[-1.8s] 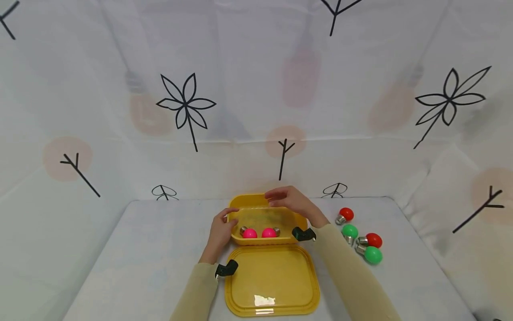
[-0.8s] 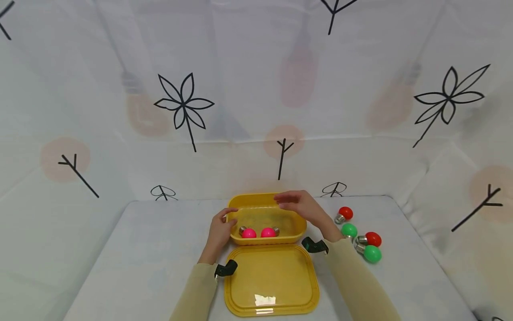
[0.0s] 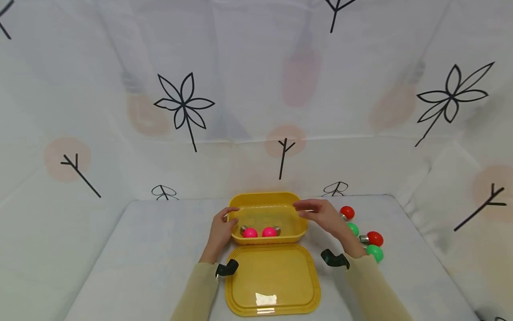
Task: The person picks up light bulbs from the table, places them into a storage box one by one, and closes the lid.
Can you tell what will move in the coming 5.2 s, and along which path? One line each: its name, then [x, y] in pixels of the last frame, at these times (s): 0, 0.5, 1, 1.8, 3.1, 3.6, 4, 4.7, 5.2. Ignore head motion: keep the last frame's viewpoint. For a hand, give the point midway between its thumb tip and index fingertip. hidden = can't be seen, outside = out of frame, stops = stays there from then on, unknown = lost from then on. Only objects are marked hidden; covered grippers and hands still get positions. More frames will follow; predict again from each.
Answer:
green light bulb: [374, 253] [374, 253] [374, 253] [374, 253] [368, 254] [368, 255] [366, 256] [364, 256] [361, 253]
right hand: [304, 210] [321, 217] [341, 226] [380, 238] [381, 255] [381, 257] [379, 258] [376, 256] [374, 253]

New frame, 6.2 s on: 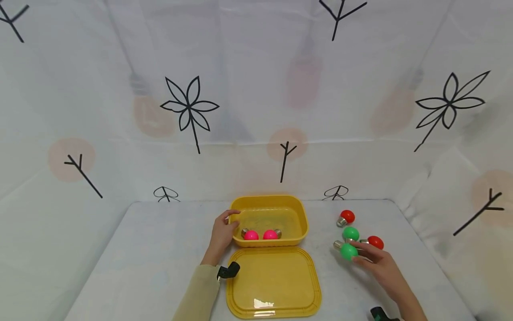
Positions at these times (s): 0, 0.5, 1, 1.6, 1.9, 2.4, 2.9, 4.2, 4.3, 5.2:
green light bulb: [346, 250] [338, 247] [331, 242] [321, 235] [314, 231] [306, 228] [299, 226] [283, 217] [282, 217] [274, 213]
right hand: [357, 249] [348, 246] [341, 240] [332, 236] [325, 231] [316, 228] [310, 225] [294, 217] [293, 216] [286, 211]

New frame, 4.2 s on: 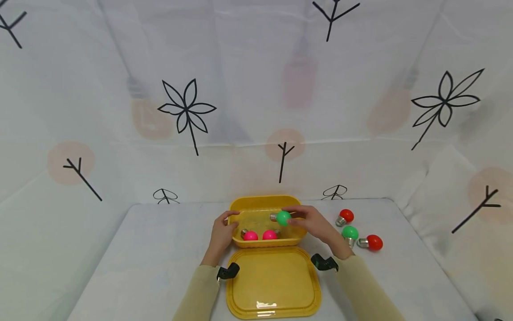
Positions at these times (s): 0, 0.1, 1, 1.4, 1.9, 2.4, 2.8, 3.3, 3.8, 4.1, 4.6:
green light bulb: [281, 218] [281, 217] [273, 214] [271, 211] [267, 210] [265, 211] [262, 214] [261, 215] [261, 217] [262, 219] [264, 225]
right hand: [292, 217] [292, 216] [285, 211] [282, 207] [277, 206] [275, 208] [272, 211] [272, 213] stops

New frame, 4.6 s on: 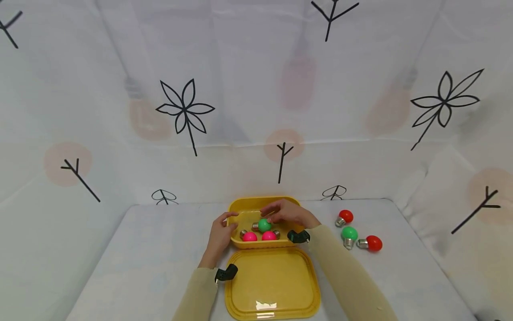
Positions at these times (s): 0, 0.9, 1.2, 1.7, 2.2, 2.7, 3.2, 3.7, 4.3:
right hand: [271, 218] [272, 211] [273, 208] [278, 207] [282, 209] [290, 210] [304, 211] [324, 218] [345, 225]

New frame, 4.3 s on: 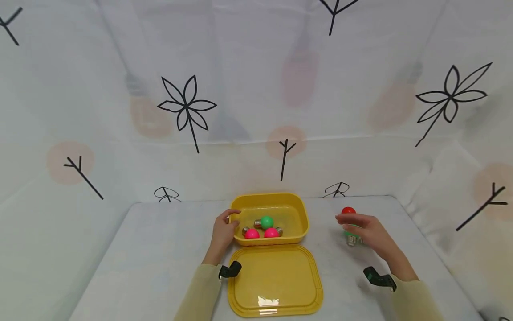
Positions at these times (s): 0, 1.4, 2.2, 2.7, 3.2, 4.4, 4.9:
red light bulb: [376, 240] [376, 240] [374, 240] [372, 241] [372, 241] [370, 239] [363, 237]
right hand: [348, 223] [384, 229] [386, 237] [383, 241] [383, 241] [380, 238] [373, 235]

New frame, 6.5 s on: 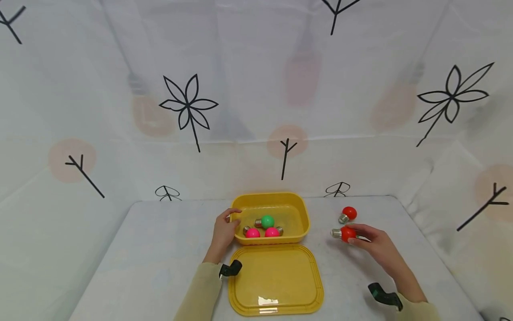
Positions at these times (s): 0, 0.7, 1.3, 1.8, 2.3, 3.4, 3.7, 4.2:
red light bulb: [345, 234] [338, 230] [329, 228] [323, 223] [317, 221] [303, 219] [300, 218] [297, 213]
right hand: [354, 233] [347, 228] [339, 226] [332, 222] [327, 220] [313, 219] [310, 217] [306, 212]

